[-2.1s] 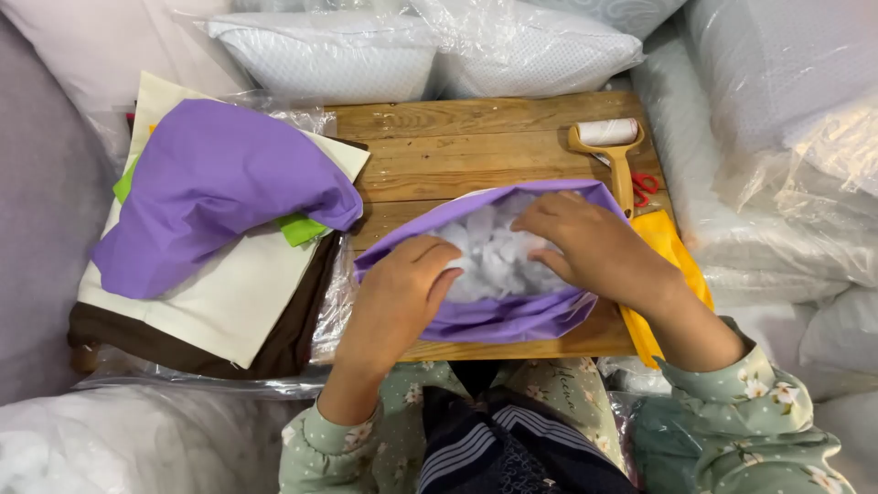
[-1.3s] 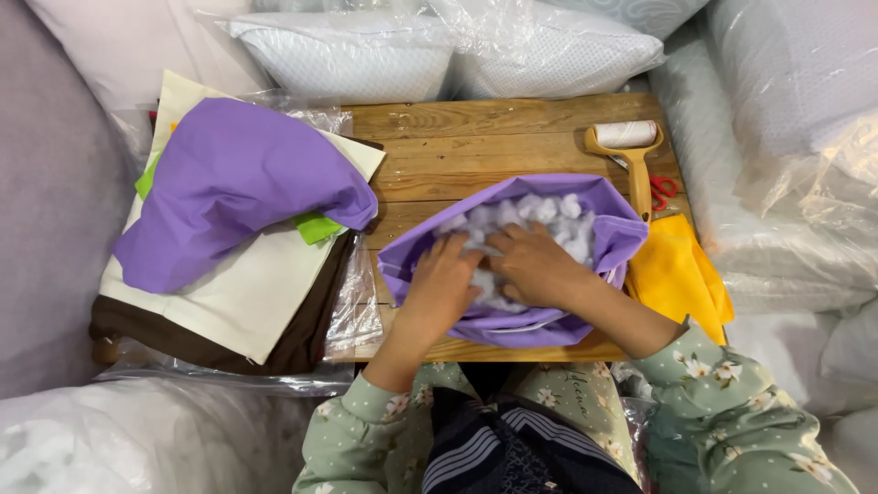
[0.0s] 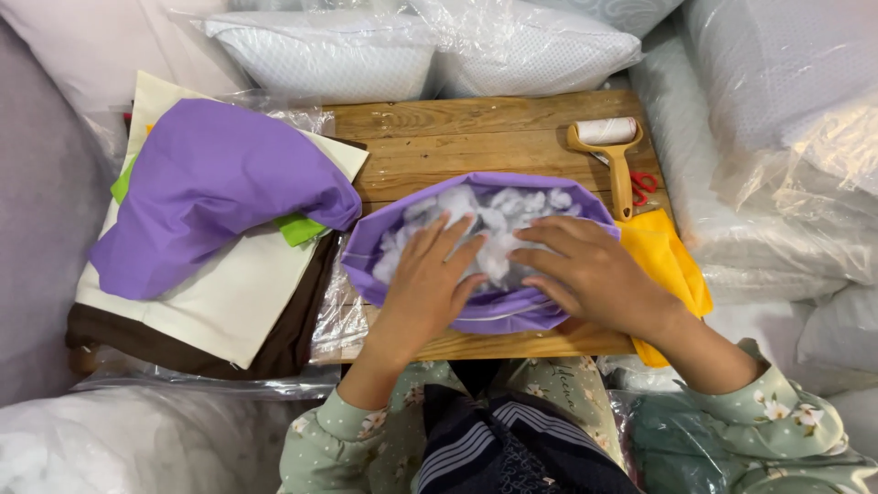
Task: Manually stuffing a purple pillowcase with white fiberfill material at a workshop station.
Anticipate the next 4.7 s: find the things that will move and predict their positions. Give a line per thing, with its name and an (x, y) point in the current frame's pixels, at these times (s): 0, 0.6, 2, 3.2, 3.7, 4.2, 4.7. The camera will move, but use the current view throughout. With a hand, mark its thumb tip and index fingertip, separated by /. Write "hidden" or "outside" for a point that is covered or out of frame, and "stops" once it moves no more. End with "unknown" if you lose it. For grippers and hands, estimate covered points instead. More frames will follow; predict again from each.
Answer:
small white fiberfill clump: hidden hidden hidden (218, 410) (462, 217) (470, 191) (483, 205)
left hand: (484, 280)/(485, 240) (426, 465)/(421, 464) outside (336, 473)/(148, 455) (450, 213)/(471, 173) (458, 207)/(451, 181) (463, 203)/(455, 209)
right hand: (525, 280)/(512, 259) (521, 305)/(514, 292) outside (213, 444)/(217, 430) (515, 240)/(473, 217) (500, 194)/(491, 147) (529, 178)/(499, 179)

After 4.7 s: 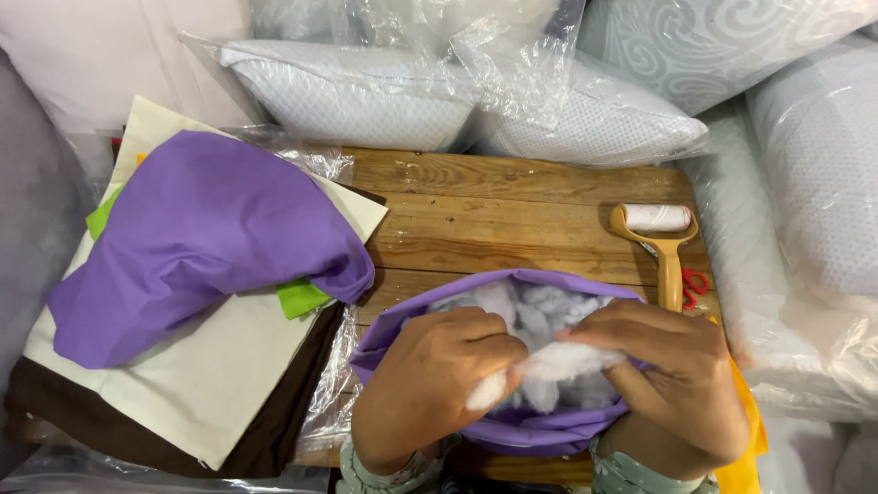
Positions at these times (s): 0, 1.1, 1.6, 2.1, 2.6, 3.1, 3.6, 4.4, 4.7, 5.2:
small white fiberfill clump: (542, 368) (480, 351) (544, 359) (503, 337) (548, 344) (584, 353) (684, 346) (489, 354) hidden hidden
left hand: (516, 360)/(507, 372) (494, 335)/(510, 305) (549, 355)/(545, 329) (530, 336)/(521, 283) (545, 351)/(528, 248) (533, 355)/(563, 344) (362, 358)/(410, 327) (473, 359)/(483, 328) (480, 382)/(487, 343) (466, 402)/(470, 382)
right hand: (600, 338)/(564, 338) (601, 334)/(618, 275) (600, 354)/(594, 357) (618, 331)/(614, 326) (593, 364)/(611, 303) (607, 357)/(598, 350) (716, 352)/(707, 325) (488, 400)/(486, 394) (494, 379)/(485, 366) (597, 352)/(575, 340)

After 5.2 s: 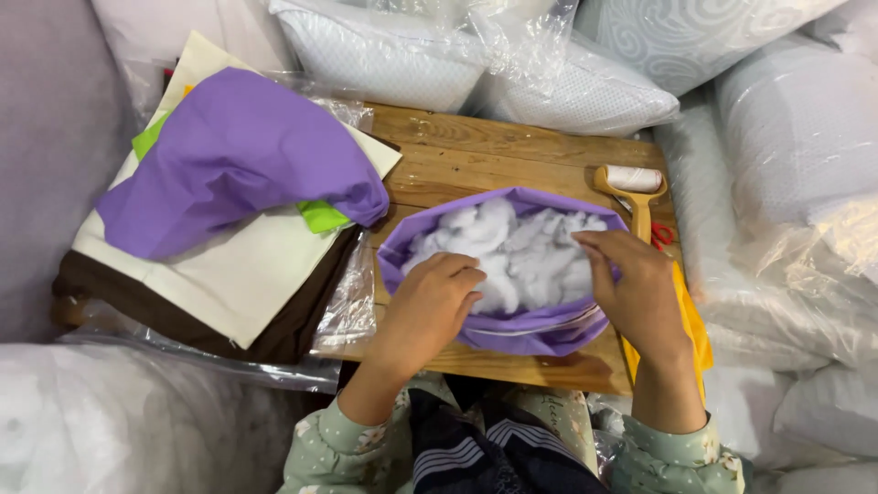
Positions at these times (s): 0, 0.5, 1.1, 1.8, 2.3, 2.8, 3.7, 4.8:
large white fiberfill clump: hidden hidden hidden outside outside (431, 332) (523, 248) (468, 244)
left hand: (478, 295)/(481, 281) (413, 360)/(419, 339) outside outside outside (444, 418)/(414, 403) (543, 277)/(519, 251) (492, 253)/(469, 233)
right hand: (589, 250)/(572, 240) (529, 282)/(526, 285) outside outside outside/(101, 435) (446, 375)/(447, 275) (546, 255)/(566, 214) (598, 226)/(623, 212)

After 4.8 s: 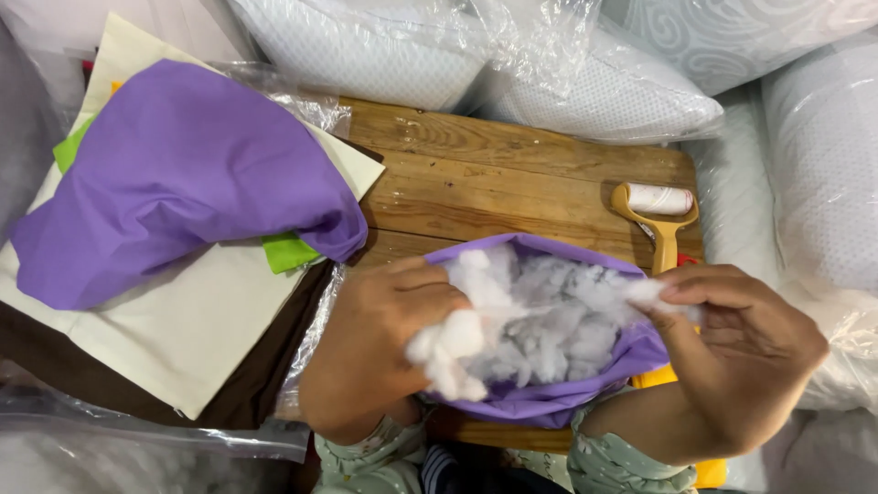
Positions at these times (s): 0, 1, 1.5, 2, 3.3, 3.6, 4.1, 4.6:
open purple pillowcase: (528, 329) (528, 329) (528, 329) (528, 329) (513, 321) (514, 319) (520, 287) (508, 233)
large white fiberfill clump: (464, 329) (502, 336) (368, 282) (366, 313) (466, 305) (458, 301) (456, 308) (464, 307)
left hand: (496, 367)/(465, 325) (426, 351)/(501, 307) (334, 281)/(381, 253) (372, 362)/(366, 270) (429, 338)/(485, 276) (428, 325)/(478, 276) (421, 334)/(476, 277) (437, 314)/(485, 269)
right hand: (635, 303)/(671, 293) (594, 327)/(568, 329) (582, 323)/(557, 319) (545, 339)/(520, 329) (531, 277)/(526, 265) (581, 229)/(576, 221) (637, 206)/(602, 183) (608, 242)/(603, 214)

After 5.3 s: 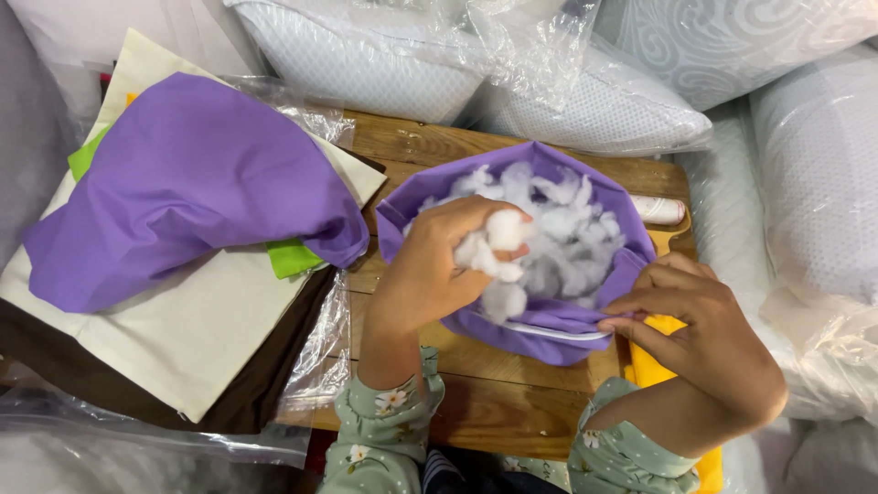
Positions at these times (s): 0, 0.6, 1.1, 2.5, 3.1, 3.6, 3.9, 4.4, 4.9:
large white fiberfill clump: (497, 258) (521, 267) (510, 250) (411, 211) (529, 235) (492, 245) hidden hidden hidden
left hand: (511, 263)/(526, 232) (525, 264)/(558, 245) (484, 218)/(498, 217) (445, 199)/(405, 154) (515, 222)/(532, 170) (485, 219)/(484, 209) (453, 238)/(471, 206) (466, 230)/(451, 198) (370, 203)/(371, 225)
right hand: (603, 326)/(598, 312) (557, 267)/(568, 261) (610, 264)/(617, 266) (582, 235)/(588, 221) (530, 271)/(552, 226) (491, 300)/(479, 277) (548, 255)/(556, 222) (549, 255)/(545, 217) (654, 240)/(661, 241)

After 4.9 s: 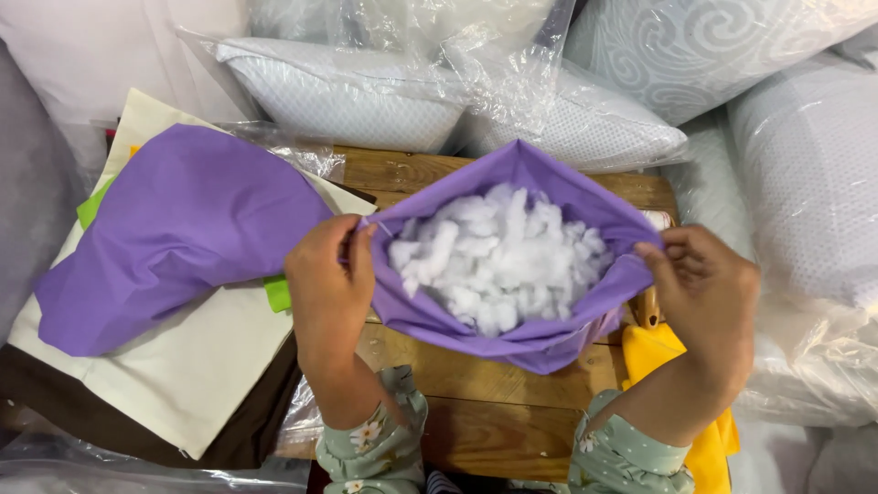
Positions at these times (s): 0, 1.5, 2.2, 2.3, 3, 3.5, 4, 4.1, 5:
open purple pillowcase: (508, 258) (492, 281) (495, 313) (492, 306) (477, 301) stops
left hand: (363, 228)/(365, 249) (500, 384)/(488, 357) (471, 396)/(471, 394) (477, 393)/(483, 394) (491, 357)/(504, 312) (493, 374)/(492, 347) (372, 481)/(365, 474) outside outside
right hand: (641, 247)/(648, 248) (601, 293)/(609, 263) (605, 344)/(601, 330) (601, 299)/(591, 292) (529, 361)/(521, 331) (540, 362)/(527, 317) (546, 418)/(513, 367) (511, 450)/(467, 409) outside

